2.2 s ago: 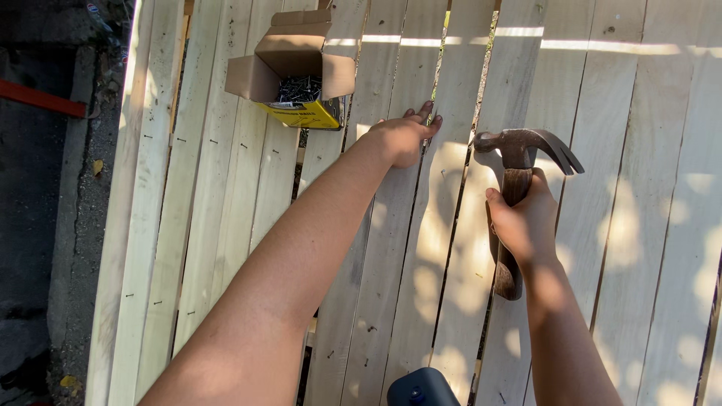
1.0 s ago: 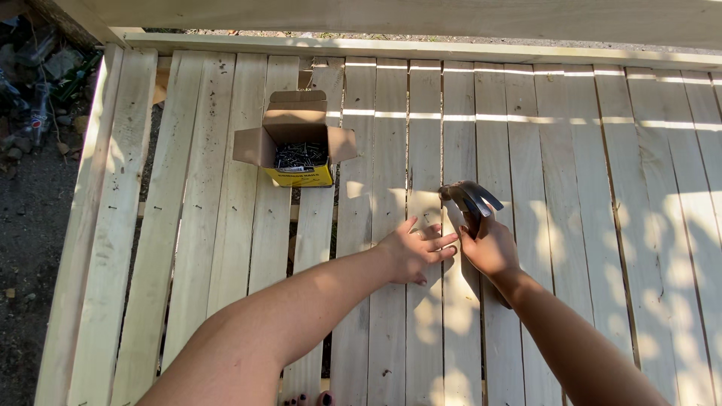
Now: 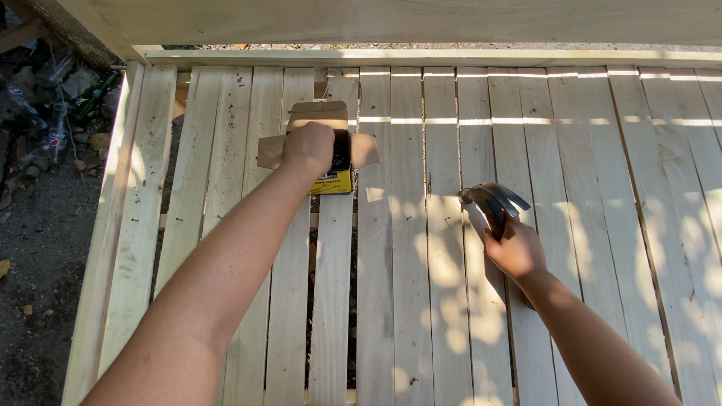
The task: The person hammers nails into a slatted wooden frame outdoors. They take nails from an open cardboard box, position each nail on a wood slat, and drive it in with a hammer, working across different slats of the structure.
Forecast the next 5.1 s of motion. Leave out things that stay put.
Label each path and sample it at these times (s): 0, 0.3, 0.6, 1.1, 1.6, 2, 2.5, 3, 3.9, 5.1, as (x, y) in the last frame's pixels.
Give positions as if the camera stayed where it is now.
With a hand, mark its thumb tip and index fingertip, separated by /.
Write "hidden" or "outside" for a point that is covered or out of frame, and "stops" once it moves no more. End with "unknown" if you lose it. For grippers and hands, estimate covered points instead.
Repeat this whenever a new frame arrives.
claw hammer with wooden handle: (500, 226) (496, 228) (501, 227) (486, 230) (484, 226) (488, 224) (484, 223) (514, 227) (514, 237) (516, 238)
small steel nail: hidden hidden hidden hidden hidden hidden hidden (370, 140) (463, 215) (460, 217)
left hand: (321, 152)/(323, 151) (317, 161)/(322, 155) (319, 156)/(309, 155) (328, 149)/(319, 148) (315, 164)/(304, 157) (306, 163)/(310, 159) (300, 155)/(313, 155) (366, 139)/(371, 139) (460, 217)/(457, 215) (457, 219)/(456, 211)
right hand: (487, 230)/(496, 226) (485, 233)/(495, 225) (485, 232)/(496, 220) (476, 238)/(487, 219) (475, 233)/(490, 210) (477, 231)/(487, 219) (475, 229)/(485, 211) (497, 223)/(514, 208) (502, 230)/(516, 225) (503, 232)/(519, 225)

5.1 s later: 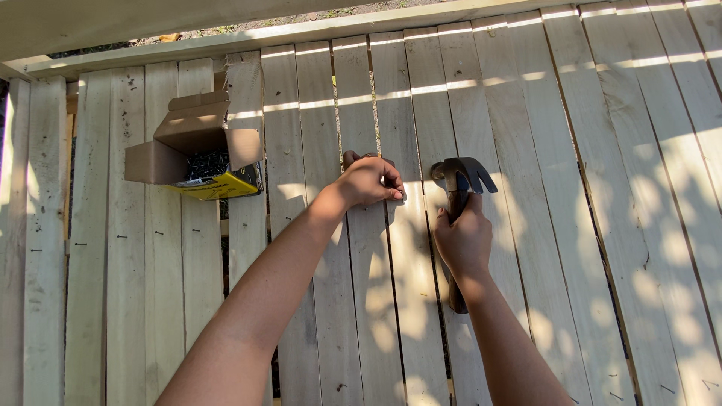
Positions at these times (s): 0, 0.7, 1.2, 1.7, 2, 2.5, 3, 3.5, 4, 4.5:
claw hammer with wooden handle: (458, 214) (460, 214) (462, 215) (461, 214) (461, 215) (461, 215) (460, 214) (461, 214) (465, 220) (447, 241)
small steel nail: (403, 197) (404, 197) (405, 197) (406, 196) (404, 197) (406, 198) (408, 199) (412, 209) stops
left hand: (399, 199)/(398, 191) (402, 202)/(401, 195) (405, 202)/(404, 196) (404, 201)/(403, 197) (399, 199)/(398, 198) (396, 196)/(399, 197) (401, 206)/(404, 201) stops
right hand: (443, 210)/(460, 200) (444, 211)/(461, 202) (445, 211)/(462, 205) (444, 210)/(461, 203) (445, 209)/(461, 201) (444, 210)/(461, 201) (445, 209)/(462, 200) (445, 210)/(461, 199) (447, 209)/(463, 203) (427, 234)/(446, 222)

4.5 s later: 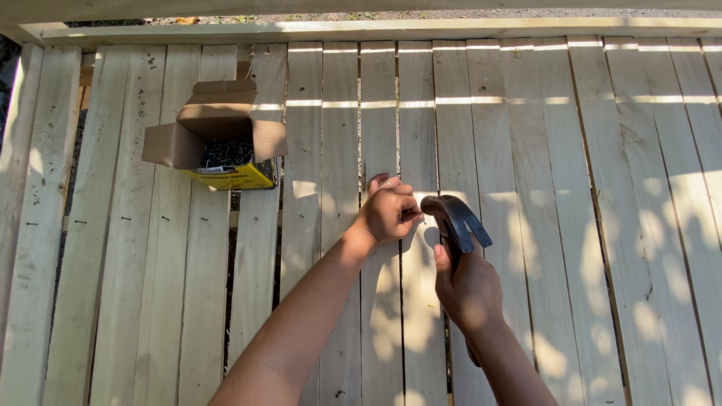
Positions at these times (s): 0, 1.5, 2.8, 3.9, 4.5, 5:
claw hammer with wooden handle: (457, 257) (466, 233) (507, 257) (500, 252) stops
small steel nail: hidden hidden (469, 242) (457, 206) (457, 211) (454, 212)
left hand: (418, 218)/(411, 217) (224, 142)/(231, 136) (464, 250)/(460, 250) (448, 207)/(453, 202) (453, 213)/(452, 208) (452, 213)/(450, 210)
right hand: (438, 248)/(456, 239) (446, 220)/(459, 216) (475, 241)/(502, 226) (487, 234)/(502, 236) (482, 238)/(505, 233) (482, 241)/(498, 236)

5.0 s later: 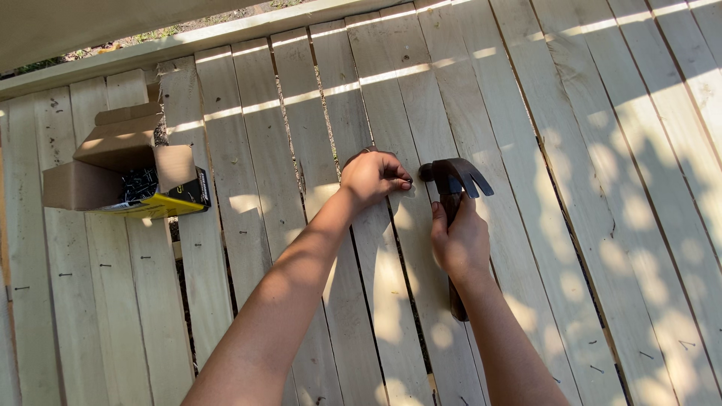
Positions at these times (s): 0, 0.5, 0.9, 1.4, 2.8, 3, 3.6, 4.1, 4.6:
claw hammer with wooden handle: (453, 217) (454, 215) (454, 215) (455, 214) (451, 219) (472, 205) (411, 176) (545, 114) (550, 122)
open yellow cardboard box of nails: (135, 175) (135, 175) (135, 175) (135, 175) (135, 175) (135, 175) (138, 162) (261, 114) (440, 81)
left hand: (406, 185)/(405, 181) (406, 183)/(406, 180) (406, 183)/(407, 179) (409, 191)/(404, 183) (399, 223)/(417, 159) (403, 214)/(406, 143) (149, 198)/(128, 170) (279, 154)/(274, 144) (422, 106)/(434, 88)
right hand: (437, 206)/(454, 197) (437, 204)/(458, 198) (438, 205)/(456, 198) (437, 202)/(456, 195) (435, 200)/(450, 177) (451, 192)/(466, 176) (382, 152)/(398, 160) (497, 100)/(527, 92) (543, 133)/(561, 108)

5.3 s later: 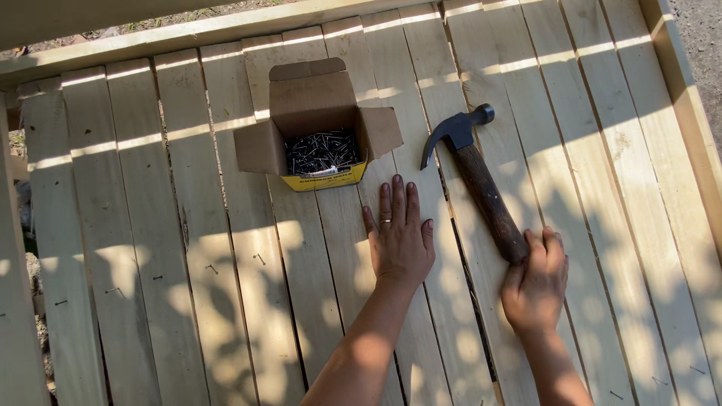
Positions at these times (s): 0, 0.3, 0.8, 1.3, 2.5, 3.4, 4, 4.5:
claw hammer with wooden handle: (478, 180) (468, 187) (467, 195) (470, 196) (448, 174) stops
left hand: (427, 222)/(408, 186) (420, 233)/(413, 195) (418, 235)/(413, 199) (420, 235)/(411, 200) (357, 219)/(369, 208) (323, 148)/(329, 138) (336, 143)/(337, 126) (307, 157)/(321, 143)
right hand: (521, 265)/(531, 237) (515, 269)/(530, 241) (499, 278)/(513, 241) (500, 278)/(513, 241) (440, 219)/(463, 202) (438, 213)/(462, 197) stops

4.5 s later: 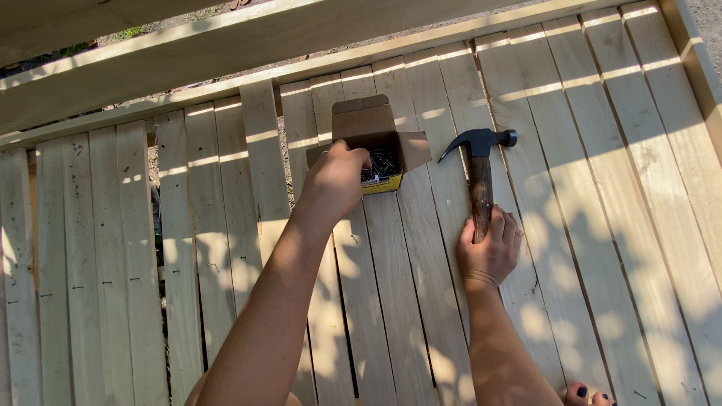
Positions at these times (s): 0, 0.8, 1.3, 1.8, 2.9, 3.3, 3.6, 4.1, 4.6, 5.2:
claw hammer with wooden handle: (481, 183) (482, 183) (482, 184) (481, 184) (481, 185) (481, 185) (481, 185) (482, 183) (484, 187) (492, 205)
small steel nail: hidden (370, 223) (381, 228) (382, 228) (384, 227) (385, 230) (389, 229) stops
left hand: (357, 169)/(368, 158) (368, 221)/(368, 216) (379, 229)/(376, 223) (380, 229)/(378, 226) (381, 231)/(381, 230) (385, 231)/(384, 230) (387, 232)/(387, 230) (388, 233)/(384, 231) (390, 235)/(387, 234) (393, 234)/(390, 233)
right hand: (472, 221)/(495, 207) (473, 220)/(497, 206) (472, 222)/(496, 208) (471, 222)/(496, 208) (470, 223)/(495, 208) (470, 223)/(495, 208) (471, 223)/(496, 207) (470, 223)/(496, 208) (471, 227)/(498, 210) (478, 206)/(492, 205)

